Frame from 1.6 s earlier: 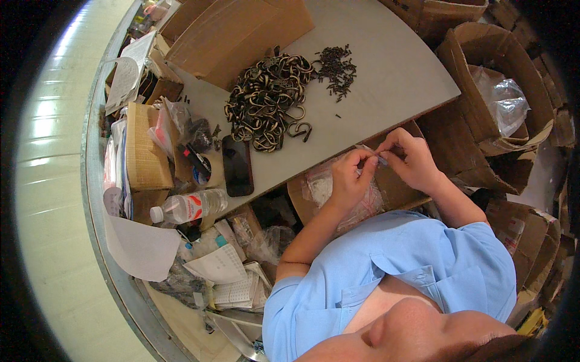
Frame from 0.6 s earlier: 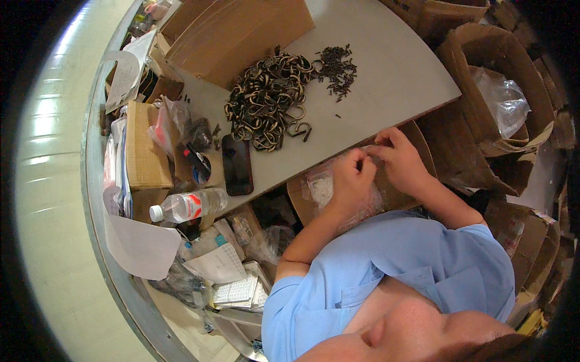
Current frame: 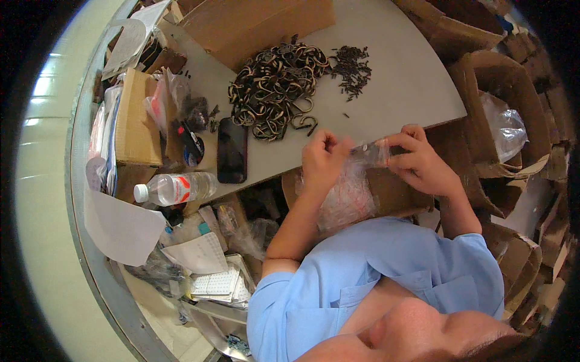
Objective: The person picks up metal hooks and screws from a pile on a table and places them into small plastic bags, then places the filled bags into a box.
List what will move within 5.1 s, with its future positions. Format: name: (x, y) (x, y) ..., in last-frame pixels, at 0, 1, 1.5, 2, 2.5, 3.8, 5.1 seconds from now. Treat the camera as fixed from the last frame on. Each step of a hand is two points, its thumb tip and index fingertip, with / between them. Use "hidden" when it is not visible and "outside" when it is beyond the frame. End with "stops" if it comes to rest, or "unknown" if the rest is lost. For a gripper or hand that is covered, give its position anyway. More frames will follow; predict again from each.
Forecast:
open brown cardboard box: (256, 24) (256, 24) (256, 24) (256, 24) (256, 24) (256, 24) outside
bronze metal hook: (305, 125) (305, 125) (305, 125) (321, 129) (328, 129) (376, 160) hidden
pinch of small dark screws: hidden (351, 109) (359, 157) hidden hidden hidden hidden
left hand: (357, 147)/(341, 141) (385, 174)/(380, 162) (382, 171)/(380, 158) (387, 172)/(384, 159) (387, 172)/(384, 160) (372, 162)/(372, 155) (249, 1)/outside
right hand: (397, 174)/(384, 168) (355, 109)/(352, 100) (364, 149)/(356, 144) (335, 133)/(325, 128) (342, 127)/(337, 125) (384, 165)/(384, 157) (341, 18)/(346, 1)

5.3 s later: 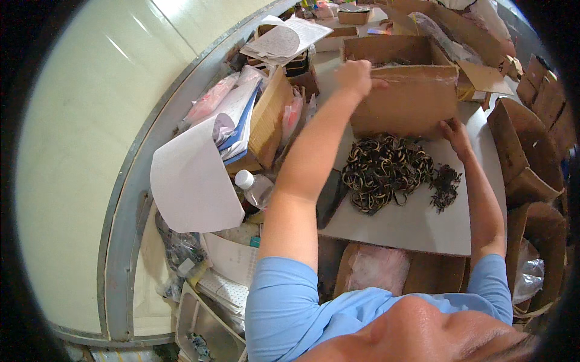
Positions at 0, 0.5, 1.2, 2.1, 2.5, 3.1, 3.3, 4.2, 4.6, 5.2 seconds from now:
open brown cardboard box: (401, 91) (348, 92) stops
small clear plastic bag: hidden hidden hidden (409, 271) (421, 265) (428, 264) (427, 264) (424, 263) (421, 267) (420, 266)
left hand: (386, 88)/(363, 74) (333, 89)/(306, 81) (380, 284)/(385, 271) (399, 264)/(396, 260) (417, 277)/(416, 275) (424, 275)/(425, 275) (421, 276)/(424, 277) (422, 274)/(421, 273) (419, 271)/(420, 273) (420, 268)/(420, 270)
right hand: (440, 124)/(440, 118) (410, 137)/(404, 125) (429, 265)/(428, 255) (422, 274)/(420, 272) (419, 277)/(424, 272) (428, 279)/(428, 274) (427, 280)/(425, 278) (423, 279)/(427, 272) (421, 281)/(425, 269) (423, 278)/(427, 263)

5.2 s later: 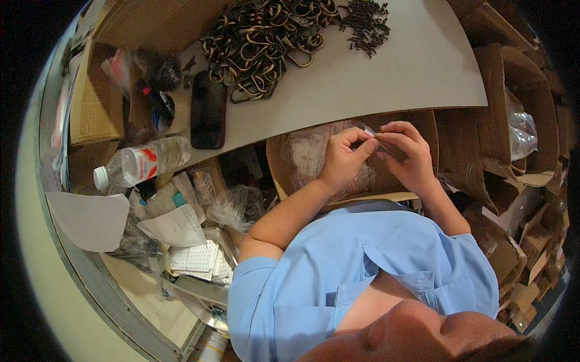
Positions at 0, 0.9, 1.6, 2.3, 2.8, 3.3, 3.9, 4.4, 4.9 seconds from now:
small clear plastic bag: (374, 138) (377, 139) (377, 135) (377, 134) (379, 135) (375, 139) (374, 148) (392, 146) (374, 142)
left hand: (375, 141)/(376, 142) (376, 146)/(373, 144) (375, 146)/(375, 140) (374, 141)/(378, 140) (376, 145)/(379, 143) (373, 141)/(372, 144) (370, 132)/(371, 140) (382, 141)/(368, 132) (381, 155)/(377, 139)
right hand: (384, 152)/(381, 134) (390, 145)/(390, 135) (387, 147)/(395, 131) (384, 147)/(389, 128) (386, 147)/(391, 131) (382, 149)/(381, 135) (384, 169)/(382, 160) (415, 165)/(399, 159) (367, 67)/(371, 30)

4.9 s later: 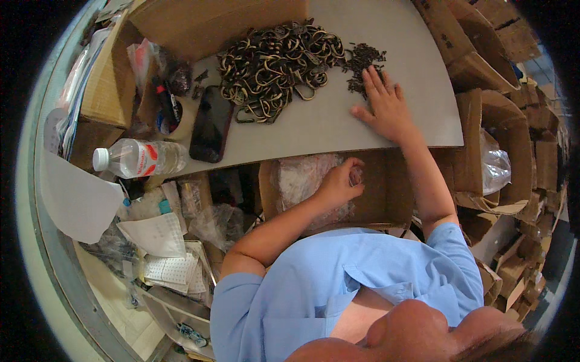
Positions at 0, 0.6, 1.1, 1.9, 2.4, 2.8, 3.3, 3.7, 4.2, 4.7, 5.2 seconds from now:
small clear plastic bag: (356, 176) (353, 177) (356, 178) (373, 165) (367, 170) (370, 168) (367, 167) (363, 168) (357, 161) (366, 164) (368, 173)
bronze metal hook: (304, 92) (304, 92) (304, 92) (304, 92) (303, 92) (311, 121) (309, 124) (309, 121) (354, 161) (364, 164) (343, 140)
pinch of small dark screws: hidden (382, 120) (382, 123) (383, 146) hidden hidden hidden hidden hidden hidden hidden
left hand: (362, 187)/(359, 173) (363, 190)/(357, 177) (365, 191)/(359, 179) (384, 180)/(382, 167) (374, 185)/(374, 171) (375, 186)/(373, 172) (376, 186)/(372, 171) (377, 184)/(376, 161) (372, 168)/(364, 150) (372, 173)/(372, 156) (362, 167)/(361, 166)
right hand: (357, 107)/(366, 74) (384, 136)/(396, 103) (382, 129)/(384, 112) (388, 152)/(385, 144) (309, 96)/(307, 80) (319, 125)/(314, 109) (322, 128)/(322, 117) (321, 128)/(309, 120) (367, 158)/(366, 153) (377, 173)/(376, 167) (372, 174)/(375, 165)

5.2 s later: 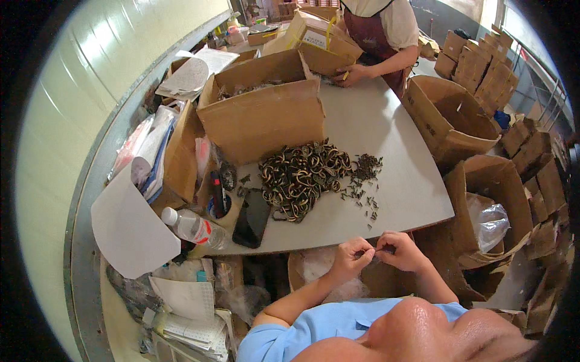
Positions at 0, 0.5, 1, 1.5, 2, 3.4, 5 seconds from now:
small clear plastic bag: (375, 255) (333, 205) hidden hidden hidden hidden hidden
small clear plastic bag: hidden hidden hidden hidden (366, 273) (381, 244) (375, 260)
bronze metal hook: (353, 229) (331, 208) hidden hidden hidden hidden hidden
left hand: (370, 251)/(370, 251) (318, 185)/(319, 190) (373, 261)/(377, 257) (359, 283)/(358, 280) (365, 278)/(365, 272) (376, 243)/(380, 245) (380, 260)/(368, 245)
right hand: (378, 255)/(380, 248) (396, 221)/(399, 223) (396, 217)/(398, 217) (393, 222)/(396, 220) (377, 266)/(378, 255) (381, 252)/(387, 245) (390, 267)/(377, 263)

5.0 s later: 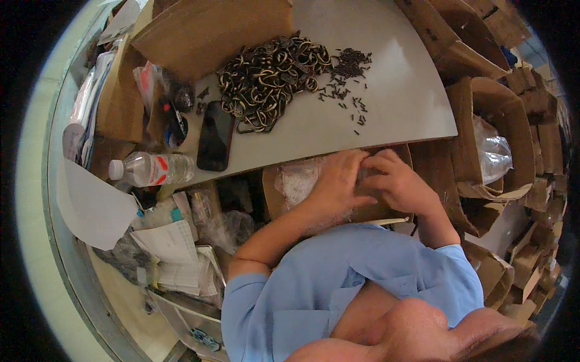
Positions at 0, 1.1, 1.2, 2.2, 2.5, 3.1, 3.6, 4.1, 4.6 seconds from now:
small clear plastic bag: (364, 176) (376, 167) (376, 167) (370, 165) (369, 165) (368, 165) (361, 159) (351, 151) (343, 149)
tangled bunch of bronze hooks: hidden hidden hidden (300, 111) (310, 113) (312, 119) (317, 132) (318, 118) (315, 118)
left hand: (370, 177)/(355, 158) (383, 186)/(381, 170) (383, 185)/(381, 170) (381, 180)/(377, 162) (382, 180)/(375, 168) (381, 182)/(375, 169) (375, 170)/(367, 161) (368, 159)/(359, 152) (359, 153)/(352, 143)
right hand: (382, 187)/(366, 181) (310, 111)/(300, 104) (305, 110)/(295, 103) (313, 120)/(311, 112) (322, 117)/(321, 110) (326, 126)/(325, 116) (327, 122)/(322, 119) (330, 110)/(325, 107) (330, 110)/(324, 103)

